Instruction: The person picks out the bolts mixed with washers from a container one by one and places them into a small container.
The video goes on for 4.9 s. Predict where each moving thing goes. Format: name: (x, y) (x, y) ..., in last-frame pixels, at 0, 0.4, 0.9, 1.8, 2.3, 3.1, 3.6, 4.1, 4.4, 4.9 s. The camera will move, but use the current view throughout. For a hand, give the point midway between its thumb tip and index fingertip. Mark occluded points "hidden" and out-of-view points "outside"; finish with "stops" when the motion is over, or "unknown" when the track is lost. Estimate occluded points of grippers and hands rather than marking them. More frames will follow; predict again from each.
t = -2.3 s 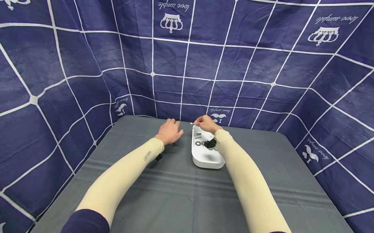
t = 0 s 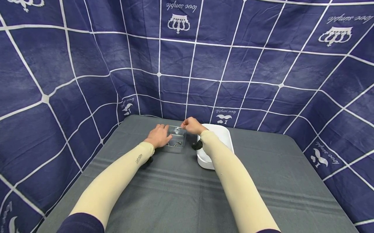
right hand: (180, 128) (178, 128) (182, 128) (193, 128) (199, 129) (206, 132) (207, 133) (208, 134) stops

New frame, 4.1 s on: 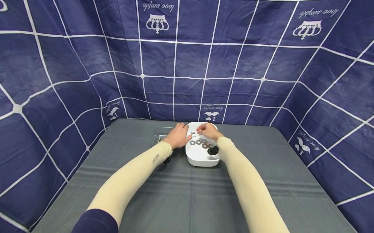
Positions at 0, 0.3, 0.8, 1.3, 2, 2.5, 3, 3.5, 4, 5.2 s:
right hand: (196, 132) (196, 132) (196, 134) (194, 136) (192, 139) (193, 140) (194, 140) (195, 139) (196, 138) (197, 131)

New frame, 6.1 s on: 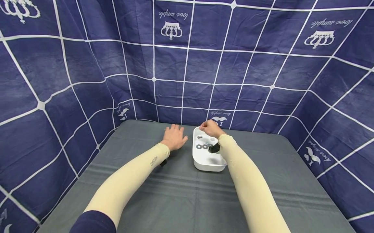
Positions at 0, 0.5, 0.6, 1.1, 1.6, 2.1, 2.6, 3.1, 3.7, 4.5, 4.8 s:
thin silver bolt: (198, 128) (192, 127) (191, 127) (184, 128) (179, 129) (175, 131) (174, 132) hidden hidden hidden hidden
left hand: (182, 133) (174, 132) (173, 132) (168, 133) (163, 133) (161, 135) (161, 136) (161, 136) (162, 136) (168, 134) (172, 134)
right hand: (198, 130) (193, 128) (192, 129) (186, 129) (180, 130) (176, 131) (174, 133) (174, 136) (177, 134) (187, 132) (190, 132)

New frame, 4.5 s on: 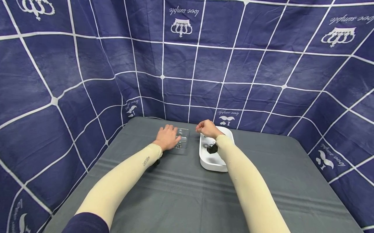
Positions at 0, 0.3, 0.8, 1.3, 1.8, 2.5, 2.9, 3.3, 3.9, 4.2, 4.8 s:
left hand: (176, 133) (180, 132) (187, 130) (195, 130) (201, 131) (202, 135) stops
right hand: (195, 131) (198, 131) (203, 131) (209, 133) (213, 135) (212, 137) (210, 139) stops

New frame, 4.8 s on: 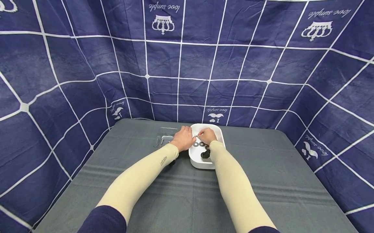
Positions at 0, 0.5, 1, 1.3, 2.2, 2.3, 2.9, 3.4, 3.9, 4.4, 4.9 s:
thick silver bolt: (197, 136) (197, 135) (200, 132) (198, 129) (186, 124) (184, 124) (176, 127) (171, 128) (170, 129) (169, 129) (167, 131)
left hand: (190, 134) (190, 134) (190, 134) (188, 132) (176, 129) (174, 129) (166, 129) (160, 131) (158, 133) stops
right hand: (197, 138) (198, 138) (200, 133) (199, 131) (187, 126) (185, 125) (177, 127) (172, 129) (170, 130) (169, 131) (167, 132)

